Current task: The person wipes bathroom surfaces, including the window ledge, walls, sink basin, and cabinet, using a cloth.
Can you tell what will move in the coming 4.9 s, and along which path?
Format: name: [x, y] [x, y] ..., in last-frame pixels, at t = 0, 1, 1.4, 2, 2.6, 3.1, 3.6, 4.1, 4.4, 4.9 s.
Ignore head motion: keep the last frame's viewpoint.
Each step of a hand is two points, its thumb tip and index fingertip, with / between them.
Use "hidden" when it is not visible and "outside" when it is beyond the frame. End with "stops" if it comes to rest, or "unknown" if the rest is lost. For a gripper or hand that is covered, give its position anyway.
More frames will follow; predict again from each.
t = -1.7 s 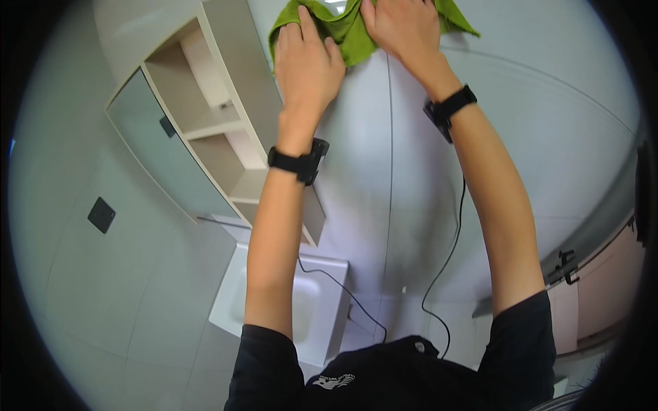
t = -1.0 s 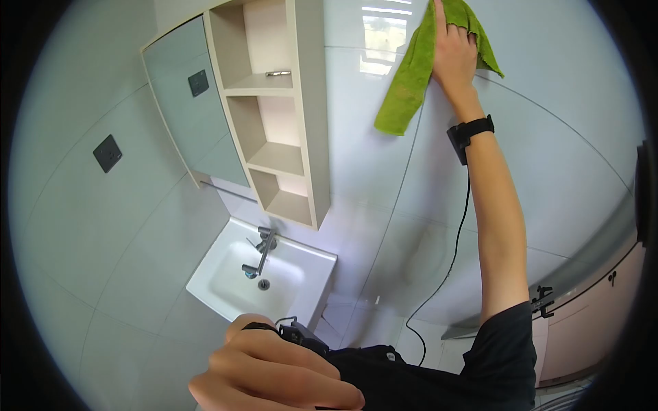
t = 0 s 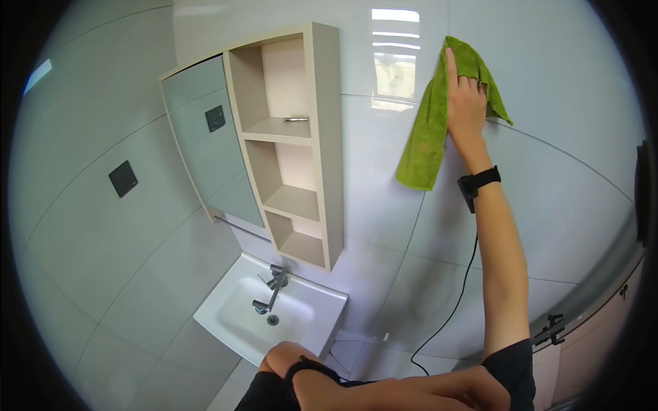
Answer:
green cloth: [435, 108] [437, 108] [452, 95] [454, 117] [433, 74] [431, 80] [452, 98] [444, 141] [441, 206] [455, 289]
left hand: outside [458, 223]/[466, 214] [434, 168]/[442, 147] [401, 127]/[395, 118] [383, 35]/[376, 27] [403, 44]/[380, 18] [429, 68]/[416, 30] [411, 148]/[417, 120] [413, 228]/[410, 221] [437, 328]/[431, 322]
right hand: [449, 84]/[448, 49] [449, 85]/[447, 48] [458, 98]/[456, 59] [478, 74]/[477, 52] [465, 51]/[475, 35] [452, 55]/[464, 27] [462, 62]/[471, 36] [453, 118]/[449, 92] [450, 191]/[439, 180] [474, 262]/[477, 255]

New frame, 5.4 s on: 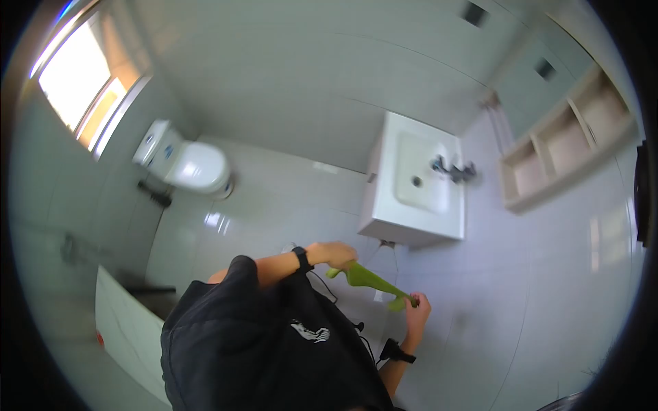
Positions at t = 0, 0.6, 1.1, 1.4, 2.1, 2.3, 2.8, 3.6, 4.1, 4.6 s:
green cloth: [372, 281] [226, 209] [168, 195] [147, 184] [122, 151] [118, 152] [92, 145] [88, 143] [91, 115] [95, 106]
left hand: [349, 268]/[349, 263] [203, 205]/[199, 201] [151, 213]/[153, 211] [137, 215]/[137, 215] [114, 186]/[113, 185] [111, 184]/[110, 185] [84, 174]/[83, 173] [75, 164]/[74, 166] [79, 137]/[79, 140] [83, 123]/[84, 124]
right hand: [408, 299]/[414, 294] [271, 209]/[273, 204] [189, 168]/[190, 166] [165, 148]/[164, 146] [138, 115]/[136, 116] [127, 118]/[126, 118] [106, 118]/[105, 118] [107, 113]/[107, 112] [107, 89]/[108, 89] [107, 83]/[108, 83]

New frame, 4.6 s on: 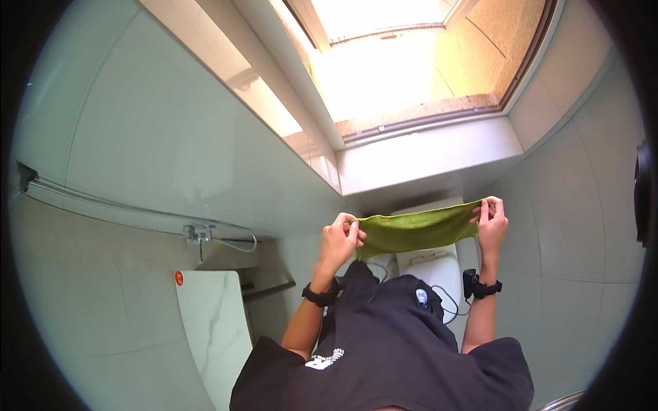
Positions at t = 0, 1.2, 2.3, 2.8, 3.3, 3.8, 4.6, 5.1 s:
green cloth: [417, 228] [388, 161] [392, 168] [394, 167] [382, 154] [455, 138] [500, 125] [484, 137]
left hand: [357, 222]/[357, 223] [371, 183]/[357, 169] [368, 202]/[360, 188] [370, 165]/[357, 158] [374, 161]/[365, 148] [453, 151]/[447, 135] [499, 131]/[495, 116] [480, 140]/[475, 123]
right hand: [484, 200]/[483, 200] [409, 153]/[411, 137] [414, 162]/[417, 146] [407, 158]/[416, 142] [384, 158]/[383, 141] [459, 138]/[458, 123] [503, 120]/[503, 107] [488, 130]/[489, 117]

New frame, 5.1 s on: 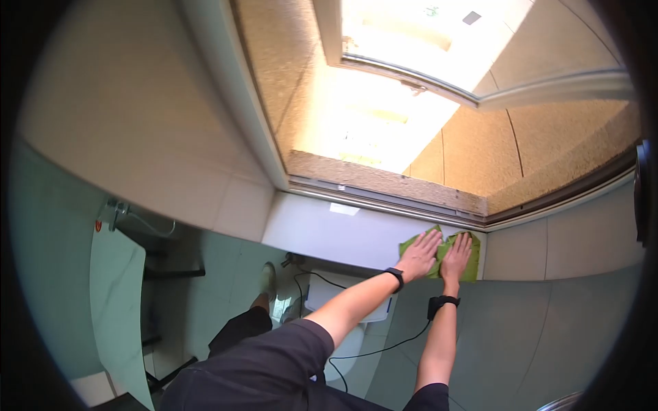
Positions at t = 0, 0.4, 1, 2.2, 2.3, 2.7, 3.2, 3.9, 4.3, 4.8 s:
green cloth: [440, 255] [313, 246] [299, 285] outside outside [124, 375] hidden hidden [23, 212] hidden
left hand: [434, 260]/[440, 238] [302, 241]/[296, 216] [268, 291]/[269, 282] [139, 409]/[119, 395] [114, 386]/[103, 380] unknown
right hand: [450, 247]/[459, 233] [324, 242]/[334, 223] [322, 282]/[325, 271] outside outside [259, 396]/[266, 382] unknown

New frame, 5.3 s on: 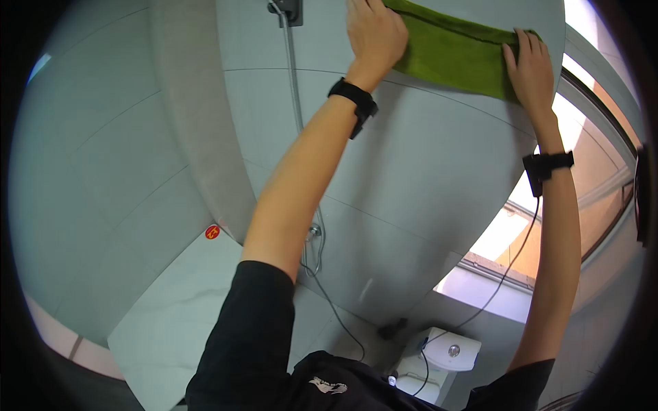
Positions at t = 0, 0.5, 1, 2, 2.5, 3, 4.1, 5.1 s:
green cloth: [452, 53] [429, 57] [444, 98] [470, 28] [465, 101] [452, 141] hidden hidden
left hand: [390, 12]/outside [390, 20]/outside [417, 45]/[413, 14] [439, 7]/outside [448, 82]/[443, 43] [432, 142]/[443, 119] unknown
right hand: [507, 44]/[517, 28] [472, 41]/[493, 25] [459, 73]/[478, 45] [509, 34]/[534, 15] [496, 100]/[512, 69] [463, 142]/[468, 115] unknown

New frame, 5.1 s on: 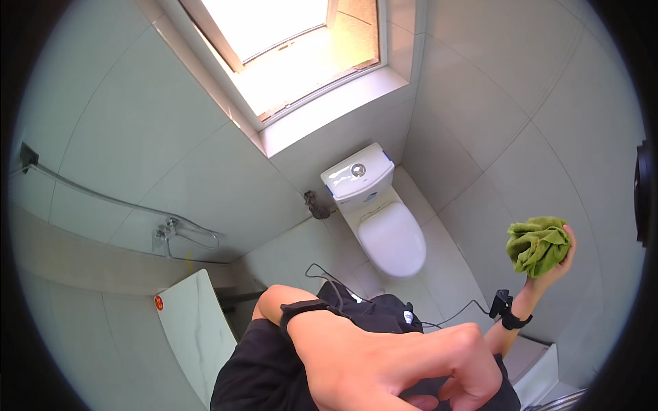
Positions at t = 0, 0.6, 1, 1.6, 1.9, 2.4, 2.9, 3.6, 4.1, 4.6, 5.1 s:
green cloth: [538, 247] [502, 248] [406, 222] [266, 156] [264, 136] [305, 102] [327, 109] [300, 130] [231, 124] [253, 117] [242, 126]
left hand: outside [179, 403]/[201, 394] [114, 312]/[109, 301] [206, 197]/[198, 174] [260, 148]/[258, 127] [262, 112]/[254, 115] [286, 122]/[282, 119] [271, 138]/[271, 135] [240, 127]/[237, 128] [232, 134]/[229, 133] [239, 133]/[236, 132]
right hand: [545, 236]/[562, 224] [512, 236]/[537, 222] [411, 209]/[440, 189] [269, 156]/[265, 135] [272, 135]/[264, 122] [355, 101]/[361, 94] [371, 104]/[373, 99] [342, 126]/[343, 121] [299, 111]/[297, 103] [311, 101]/[307, 96] [315, 99]/[304, 96]

